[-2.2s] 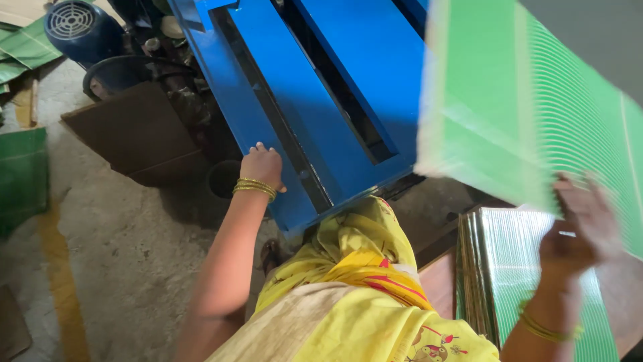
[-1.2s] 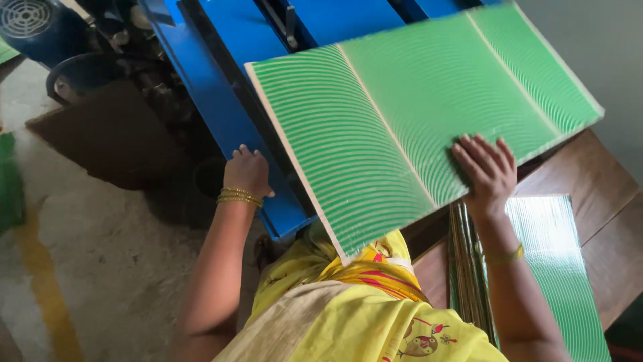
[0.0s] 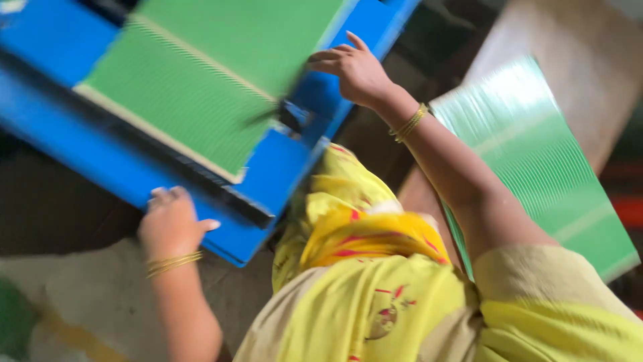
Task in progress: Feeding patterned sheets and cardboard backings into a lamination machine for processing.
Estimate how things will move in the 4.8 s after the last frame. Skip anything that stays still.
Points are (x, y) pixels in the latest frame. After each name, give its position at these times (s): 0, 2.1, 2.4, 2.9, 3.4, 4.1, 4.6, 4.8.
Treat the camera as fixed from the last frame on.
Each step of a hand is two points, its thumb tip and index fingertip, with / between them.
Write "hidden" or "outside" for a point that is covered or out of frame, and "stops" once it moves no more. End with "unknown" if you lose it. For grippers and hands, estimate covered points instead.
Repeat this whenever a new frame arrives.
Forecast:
green leaf-patterned sheet: (527, 166) (556, 59) (511, 51) (451, 57) (375, 187) hidden outside outside
left hand: (217, 224)/(174, 192) (236, 192)/(204, 158) (233, 190)/(207, 164) (233, 188)/(205, 160) (234, 186)/(210, 160) (229, 189)/(196, 149) (227, 203)/(191, 162) (228, 204)/(193, 163)
right hand: (349, 79)/(317, 65) (591, 136)/(596, 132) (591, 145)/(597, 137) (576, 141)/(580, 124) (542, 147)/(510, 138) (515, 106)/(475, 92) outside (322, 8)/outside

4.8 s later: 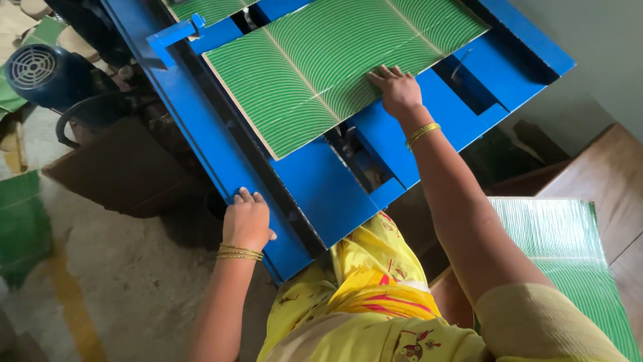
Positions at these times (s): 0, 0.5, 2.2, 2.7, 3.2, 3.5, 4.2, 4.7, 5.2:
green leaf-patterned sheet: (342, 60) (223, 31) stops
green leaf-patterned sheet: (563, 256) (563, 256) outside (621, 159) (582, 136) (510, 176) (477, 204) (398, 113) (355, 75)
left hand: (273, 237)/(253, 193) (274, 235)/(255, 192) (282, 226)/(263, 184) (285, 224)/(264, 182) (283, 222)/(266, 188) (282, 223)/(269, 192) (285, 224)/(270, 197) (281, 232)/(263, 193) (278, 236)/(262, 196)
right hand: (388, 91)/(369, 74) (440, 158)/(417, 137) outside unknown

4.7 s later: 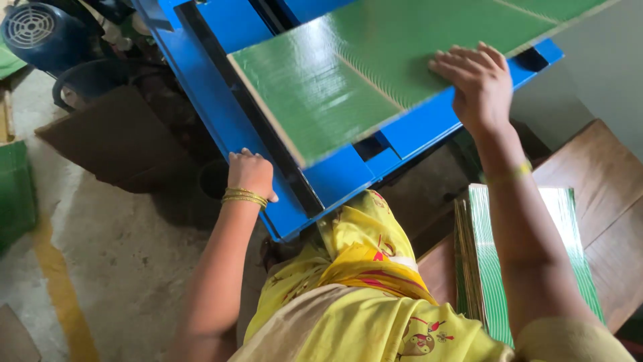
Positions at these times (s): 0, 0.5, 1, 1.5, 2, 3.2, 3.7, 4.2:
green leaf-patterned sheet: (402, 60) (353, 37) (375, 63) stops
green leaf-patterned sheet: (558, 251) (558, 251) (558, 251) (558, 251) (573, 296) (626, 203) hidden hidden
right hand: (461, 78)/(435, 66) (387, 81)/(360, 63) (429, 127)/(403, 103) (477, 296)/(528, 285) (480, 270)/(494, 273) (583, 255)/(584, 251) unknown

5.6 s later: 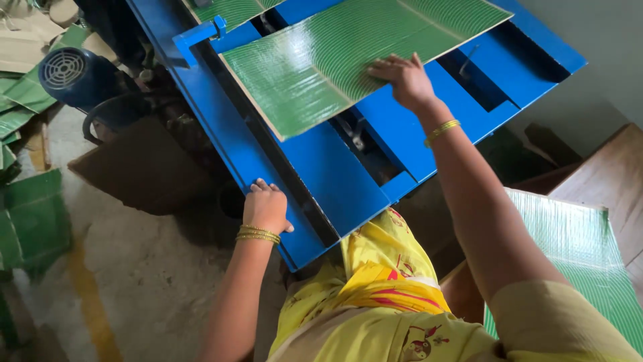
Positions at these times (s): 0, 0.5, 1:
green leaf-patterned sheet: (357, 55) (373, 111) (373, 111)
left hand: (290, 230)/(270, 184) (279, 229)/(257, 185) (242, 247)/(208, 213)
right hand: (397, 82)/(372, 70) (418, 138)/(391, 122) (446, 249)/(486, 226)

